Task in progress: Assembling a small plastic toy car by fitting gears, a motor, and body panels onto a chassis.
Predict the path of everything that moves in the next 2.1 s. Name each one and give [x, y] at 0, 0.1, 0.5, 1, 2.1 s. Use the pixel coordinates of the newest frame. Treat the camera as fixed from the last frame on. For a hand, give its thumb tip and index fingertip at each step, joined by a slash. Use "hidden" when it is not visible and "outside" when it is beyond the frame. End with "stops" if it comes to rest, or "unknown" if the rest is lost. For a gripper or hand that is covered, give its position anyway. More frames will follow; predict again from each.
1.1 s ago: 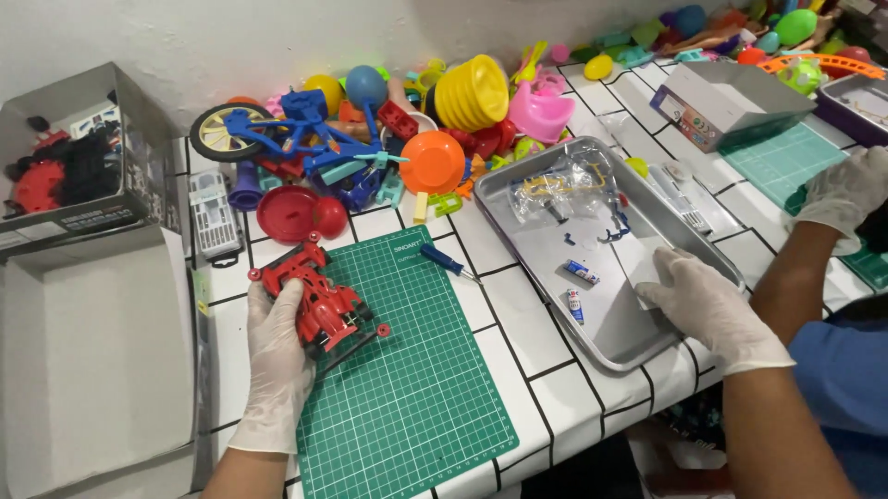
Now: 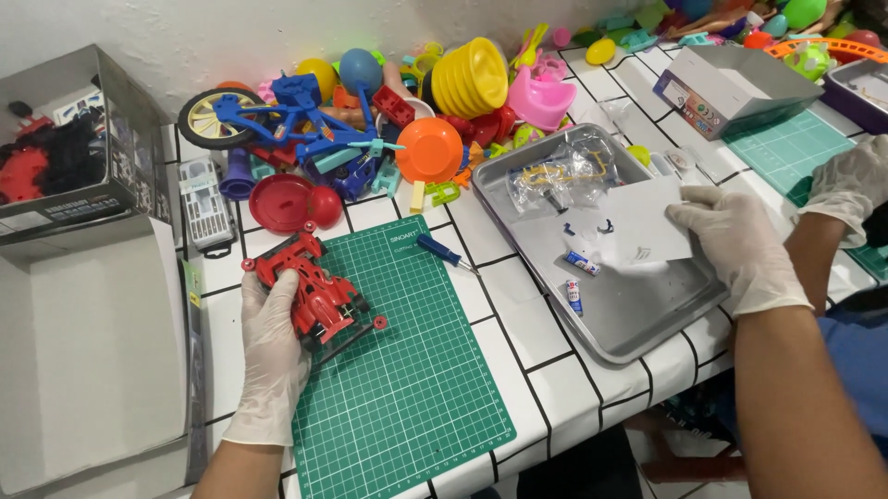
red toy car chassis: [319, 297] [318, 297] [319, 296] [318, 296] [292, 293]
small white paper card: [648, 222] [616, 237] stops
right hand: [668, 210]/[675, 195] [673, 210]/[684, 196] [686, 295]/[684, 300] [658, 281]/[670, 287] [360, 284]/[356, 277]

